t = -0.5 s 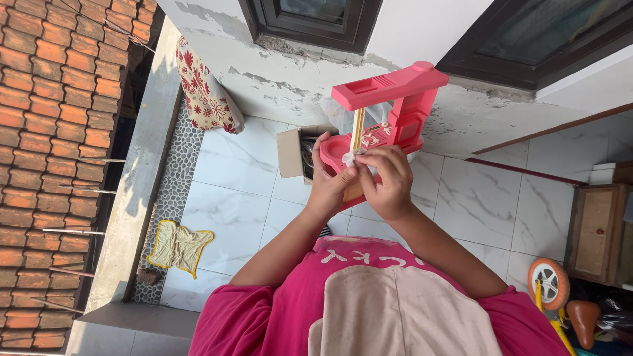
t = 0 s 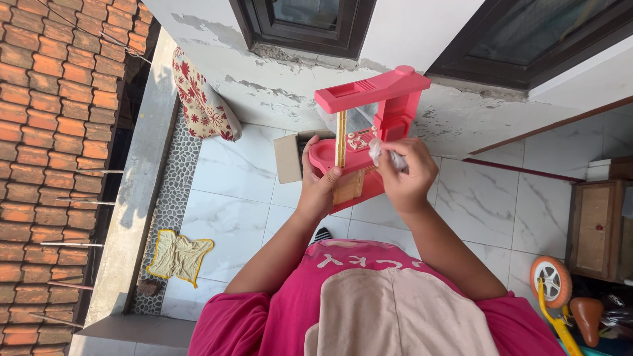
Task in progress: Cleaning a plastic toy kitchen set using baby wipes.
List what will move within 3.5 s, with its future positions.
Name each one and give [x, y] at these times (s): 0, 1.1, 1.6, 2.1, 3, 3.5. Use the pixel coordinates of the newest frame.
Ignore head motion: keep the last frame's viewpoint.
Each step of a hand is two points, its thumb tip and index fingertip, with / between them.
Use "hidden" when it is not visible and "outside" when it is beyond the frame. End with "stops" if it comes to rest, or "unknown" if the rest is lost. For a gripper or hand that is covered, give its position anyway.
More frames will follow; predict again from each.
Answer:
pink plastic toy kitchen set: [366, 138] [309, 146] [317, 146] [318, 142] [316, 151] [316, 151]
crumpled white baby wipe: [382, 153] [377, 155] [373, 189] [373, 188] [357, 183] [306, 270]
left hand: [340, 167]/[318, 136] [305, 154]/[278, 153] [343, 148]/[310, 146] [344, 165]/[320, 143] [330, 205]/[317, 192] [292, 291]/[276, 276]
right hand: [383, 148]/[387, 146] [384, 154]/[386, 151] [377, 190]/[377, 186] [377, 189]/[376, 185] [367, 179]/[363, 174] [323, 267]/[302, 252]

